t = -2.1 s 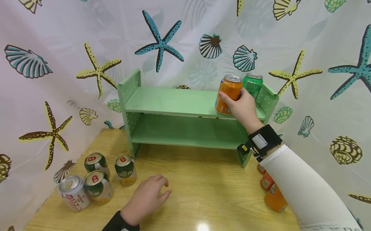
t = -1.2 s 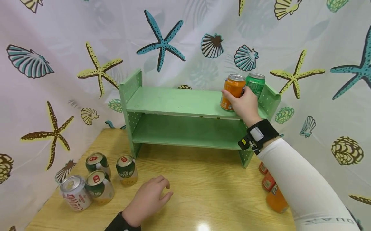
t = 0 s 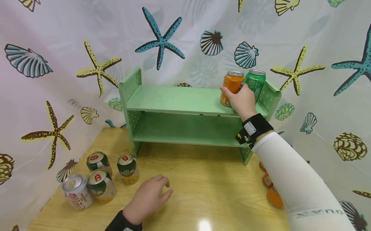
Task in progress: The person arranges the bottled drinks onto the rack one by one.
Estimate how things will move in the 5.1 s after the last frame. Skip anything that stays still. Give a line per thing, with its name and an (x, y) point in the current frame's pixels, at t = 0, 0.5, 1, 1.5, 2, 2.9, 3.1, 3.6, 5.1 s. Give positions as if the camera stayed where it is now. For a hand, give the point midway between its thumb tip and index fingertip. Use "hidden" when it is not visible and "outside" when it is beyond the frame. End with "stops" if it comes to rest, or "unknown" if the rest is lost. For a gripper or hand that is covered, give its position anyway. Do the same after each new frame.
left hand: (173, 187) (173, 187) (173, 187) (174, 184) (173, 184) (169, 181) (170, 181) (163, 174) (143, 155)
right hand: (228, 89) (230, 88) (234, 89) (242, 91) (242, 99) (232, 128) (230, 134) (229, 147) (213, 172)

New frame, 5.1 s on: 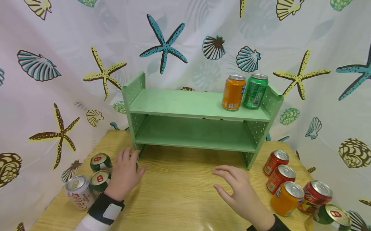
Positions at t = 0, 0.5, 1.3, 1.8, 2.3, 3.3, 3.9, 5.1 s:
green and yellow can: hidden (132, 170) (133, 170) (134, 170) (136, 169) (154, 176) (170, 179) (194, 186)
left hand: (145, 157) (144, 156) (141, 158) (140, 158) (143, 157) (163, 164) (178, 168) (198, 177)
right hand: (213, 176) (207, 184) (206, 186) (207, 186) (208, 185) (203, 180) (195, 178) (188, 180)

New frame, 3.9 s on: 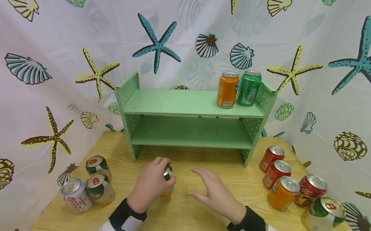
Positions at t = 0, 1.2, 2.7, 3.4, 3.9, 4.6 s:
green and yellow can: (166, 179) (190, 185) (193, 183) (198, 179) (202, 176) (205, 156)
left hand: (174, 168) (194, 176) (187, 174) (184, 175) (183, 177) (181, 180)
right hand: (191, 177) (184, 179) (188, 178) (193, 174) (197, 172) (200, 151)

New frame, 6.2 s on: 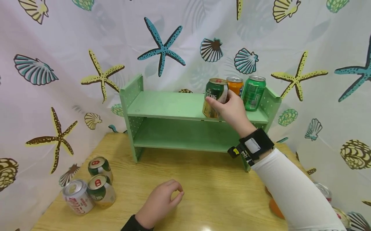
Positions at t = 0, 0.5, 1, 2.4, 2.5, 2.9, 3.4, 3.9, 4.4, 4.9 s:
green and yellow can: (215, 98) (212, 97) (210, 97) (207, 94) stops
right hand: (212, 99) (210, 96) (206, 96) (205, 93) (205, 93) (206, 92) (206, 91) (207, 92) (208, 94) (211, 97)

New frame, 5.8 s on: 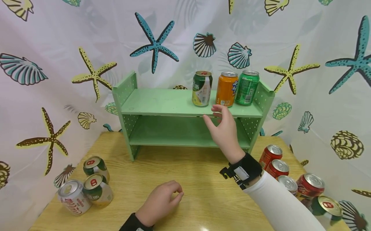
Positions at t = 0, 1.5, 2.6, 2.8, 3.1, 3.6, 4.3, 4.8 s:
left hand: (184, 191) (184, 188) (180, 186) (180, 186) (178, 185) (168, 180) (124, 166) (121, 168)
right hand: (208, 112) (208, 139) (208, 153) (208, 154) (208, 155) (208, 159) (209, 160) (209, 162)

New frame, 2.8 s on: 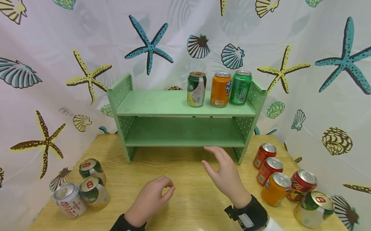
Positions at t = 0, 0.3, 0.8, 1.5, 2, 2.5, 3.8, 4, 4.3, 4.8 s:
left hand: (176, 186) (174, 185) (164, 180) (120, 167) (117, 169) (112, 172) (107, 177) stops
right hand: (203, 153) (204, 155) (203, 158) (205, 159) stops

